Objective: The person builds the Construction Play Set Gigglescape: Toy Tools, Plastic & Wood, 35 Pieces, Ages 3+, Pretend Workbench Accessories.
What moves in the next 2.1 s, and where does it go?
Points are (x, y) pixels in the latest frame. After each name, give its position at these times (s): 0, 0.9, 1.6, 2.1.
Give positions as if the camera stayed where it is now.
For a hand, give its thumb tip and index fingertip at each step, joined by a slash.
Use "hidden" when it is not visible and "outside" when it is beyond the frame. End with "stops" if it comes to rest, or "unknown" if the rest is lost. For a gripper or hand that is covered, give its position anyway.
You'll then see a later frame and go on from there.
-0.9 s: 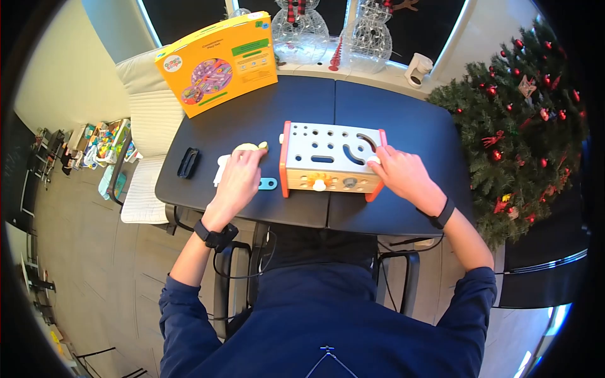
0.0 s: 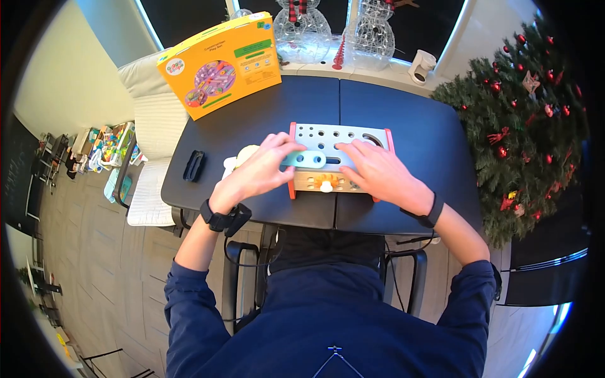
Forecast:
yellow toy drill: (247, 154) (249, 158) (286, 101) (301, 116)
left hand: (290, 169)/(301, 149) (237, 174)/(230, 157) (293, 107)/(292, 84) (310, 124)/(307, 101)
right hand: (343, 170)/(341, 149) (326, 178)/(319, 161) (343, 142)/(338, 121) (337, 127)/(316, 101)

